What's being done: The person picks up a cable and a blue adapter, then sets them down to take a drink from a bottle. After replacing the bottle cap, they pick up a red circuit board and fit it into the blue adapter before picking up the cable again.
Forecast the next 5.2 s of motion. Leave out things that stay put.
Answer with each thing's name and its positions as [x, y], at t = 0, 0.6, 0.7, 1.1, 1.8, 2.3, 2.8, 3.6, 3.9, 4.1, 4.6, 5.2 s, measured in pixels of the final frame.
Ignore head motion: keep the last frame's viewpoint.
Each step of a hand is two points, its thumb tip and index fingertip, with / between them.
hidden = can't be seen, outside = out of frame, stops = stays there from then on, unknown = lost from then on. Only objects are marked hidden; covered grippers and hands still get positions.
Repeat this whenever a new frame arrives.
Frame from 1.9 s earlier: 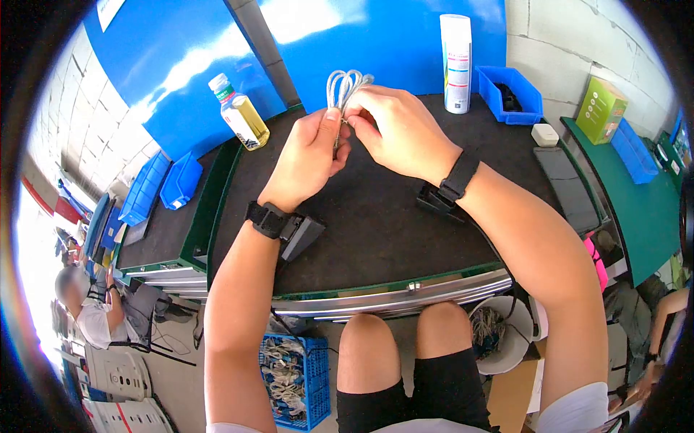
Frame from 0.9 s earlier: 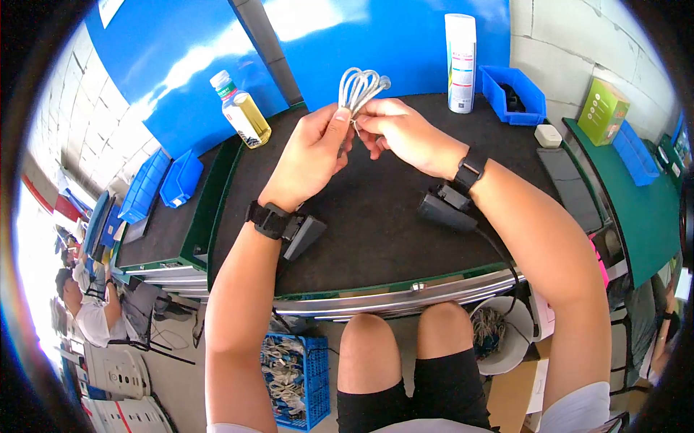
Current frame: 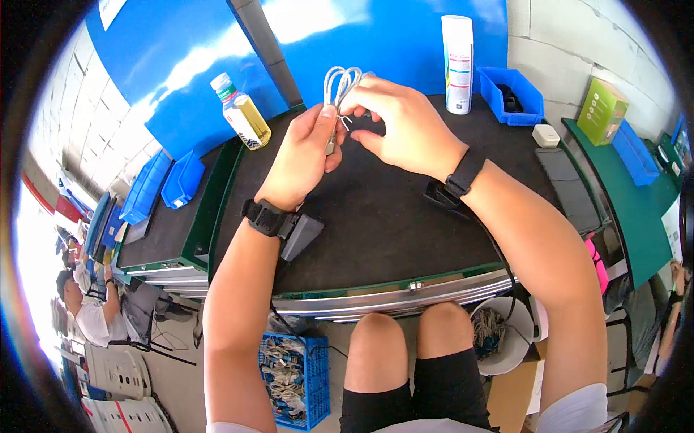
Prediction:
coiled grey cable with blue adapter: [337, 108] [344, 110] [345, 109] [350, 109] [337, 104] [342, 105] [344, 106] [342, 107] [345, 105] [344, 105] [352, 128] [357, 147]
left hand: [331, 104]/[345, 130] [337, 106]/[351, 133] [339, 108]/[352, 131] [343, 109]/[351, 131] [326, 100]/[342, 126] [334, 103]/[345, 128] [333, 102]/[344, 122] [333, 102]/[345, 121] [337, 104]/[342, 122] [339, 108]/[335, 128] [343, 121]/[338, 137] [349, 144]/[339, 155]
right hand: [357, 132]/[354, 111] [355, 123]/[358, 121] [356, 120]/[358, 120] [359, 116]/[354, 123] [358, 117]/[355, 99] [354, 115]/[355, 111] [353, 117]/[355, 116] [356, 119]/[355, 109] [357, 114]/[362, 110] [356, 117]/[364, 113] [355, 130]/[351, 115] [364, 154]/[360, 142]

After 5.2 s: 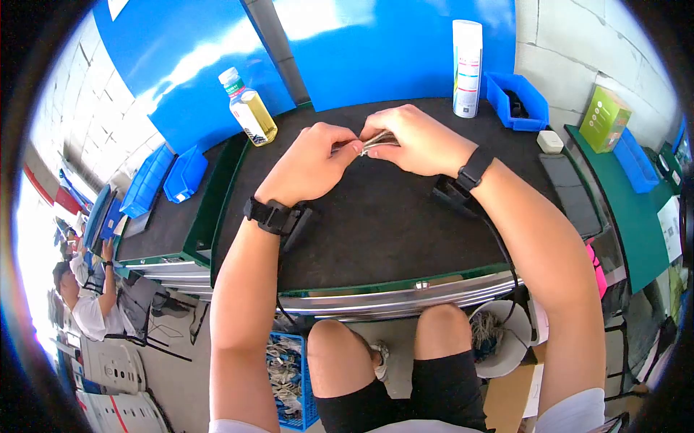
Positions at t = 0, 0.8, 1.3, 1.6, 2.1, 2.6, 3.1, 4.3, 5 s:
coiled grey cable with blue adapter: [367, 146] [362, 147] [363, 150] [352, 168] [356, 168] [360, 165] [366, 153] [402, 126] [407, 107]
left hand: [359, 143]/[349, 153] [351, 139]/[348, 160] [355, 140]/[350, 163] [350, 124]/[357, 147] [336, 112]/[342, 138] [336, 126]/[331, 150] [316, 121]/[328, 144] [326, 136]/[330, 148] [326, 138]/[329, 149]
right hand: [374, 153]/[370, 142] [374, 149]/[375, 139] [375, 146]/[376, 138] [371, 163]/[369, 146] [382, 167]/[385, 158] [383, 170]/[386, 158] [389, 154]/[390, 146] [425, 134]/[426, 124] [417, 114]/[423, 115]

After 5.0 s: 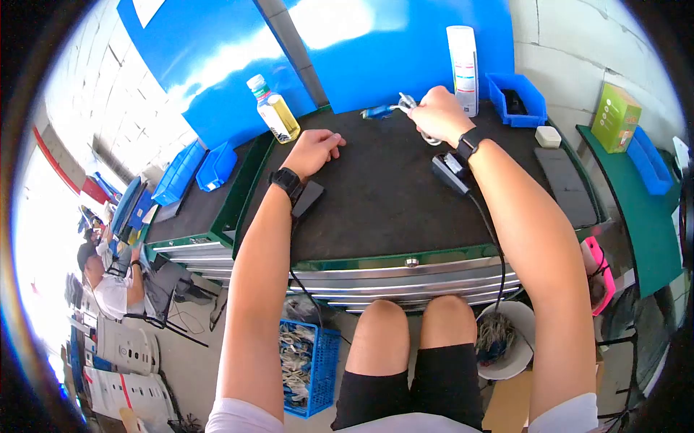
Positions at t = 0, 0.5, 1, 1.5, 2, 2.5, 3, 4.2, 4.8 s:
coiled grey cable with blue adapter: [409, 108] [399, 106] [403, 129] [385, 142] stops
left hand: [339, 136]/[343, 146] [339, 136]/[343, 145] [338, 137]/[341, 145] [339, 138]/[341, 146] [339, 138]/[341, 146] [341, 138]/[342, 146] [340, 138]/[342, 146] [341, 138]/[341, 146] [236, 279]/[245, 282]
right hand: [417, 114]/[425, 115] [399, 98]/[400, 89] [396, 114]/[388, 107] [384, 136]/[364, 128] [376, 141]/[363, 132] [375, 145]/[360, 134] [377, 146]/[360, 134] [376, 149]/[362, 135] [380, 151]/[359, 137]

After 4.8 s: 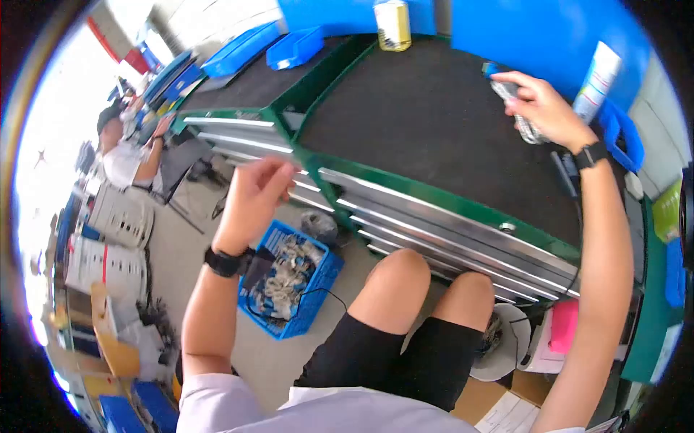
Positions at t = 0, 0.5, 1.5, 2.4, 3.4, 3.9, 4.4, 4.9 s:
coiled grey cable with blue adapter: [514, 103] [504, 98] [518, 414] hidden hidden hidden hidden hidden
coiled grey cable with blue adapter and red board: hidden hidden hidden hidden hidden hidden [277, 264] [211, 185]
left hand: [291, 168]/[299, 176] [273, 312]/[273, 316] [300, 319]/[294, 314] [292, 326]/[290, 327] [295, 258]/[289, 260] [292, 252]/[287, 259] [289, 266]/[288, 271] [208, 192]/[211, 195]
right hand: [509, 104]/[492, 80] [503, 101]/[492, 78] [516, 420]/[527, 398] [480, 359]/[480, 360] [457, 351]/[469, 345] [454, 349]/[471, 344] [453, 345]/[475, 344] [469, 295]/[480, 289]

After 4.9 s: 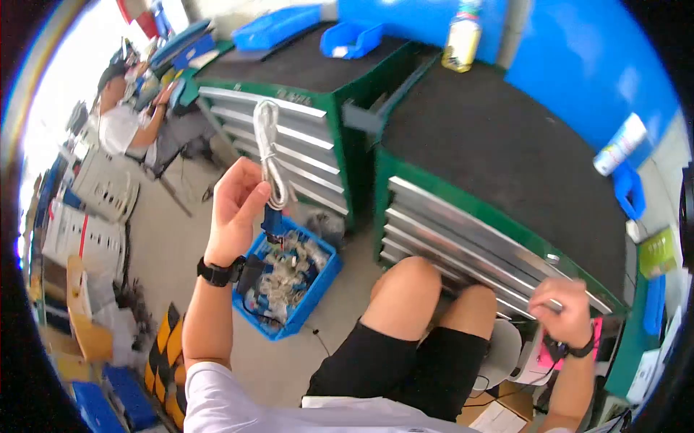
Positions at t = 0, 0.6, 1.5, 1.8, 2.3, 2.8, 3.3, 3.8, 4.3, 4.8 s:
coiled grey cable with blue adapter and red board: [271, 173] [565, 133] [556, 136] stops
left hand: [267, 181]/[267, 185] [561, 122]/[553, 125] [550, 134]/[542, 132] stops
right hand: [529, 311]/[536, 306] [578, 109]/[570, 115] [567, 129]/[563, 119] [565, 129]/[559, 124] [562, 134]/[558, 125] [558, 139]/[553, 128] [558, 140]/[552, 130] stops

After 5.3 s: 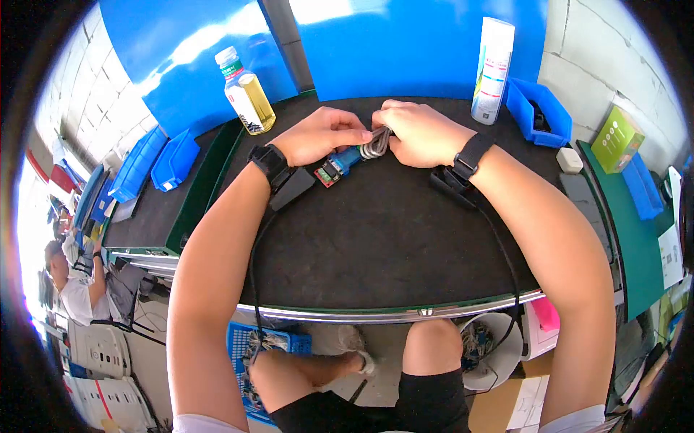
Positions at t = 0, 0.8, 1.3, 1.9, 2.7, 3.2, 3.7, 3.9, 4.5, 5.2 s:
plastic bottle of yellow drink: [248, 97] [248, 97] [243, 89] [248, 92] [360, 102] [299, 262] [340, 363] [353, 381] hidden hidden
white bottle cap: [226, 55] [226, 55] [225, 55] [226, 53] [410, 63] [361, 182] [305, 378] [369, 111] [393, 96] [387, 88]
left hand: [369, 138]/[366, 144] [368, 139]/[365, 143] [279, 88]/[272, 98] [266, 98]/[244, 105] [366, 135]/[361, 87] [320, 303]/[285, 234] [367, 384]/[345, 330] [381, 400]/[356, 344] outside unknown
right hand: [396, 136]/[382, 131] [394, 138]/[382, 132] [398, 141]/[384, 134] [402, 140]/[385, 133] [384, 48]/[418, 76] [310, 179]/[387, 176] [336, 298]/[282, 269] [362, 133]/[345, 116] [395, 111]/[393, 102] [378, 106]/[380, 83]

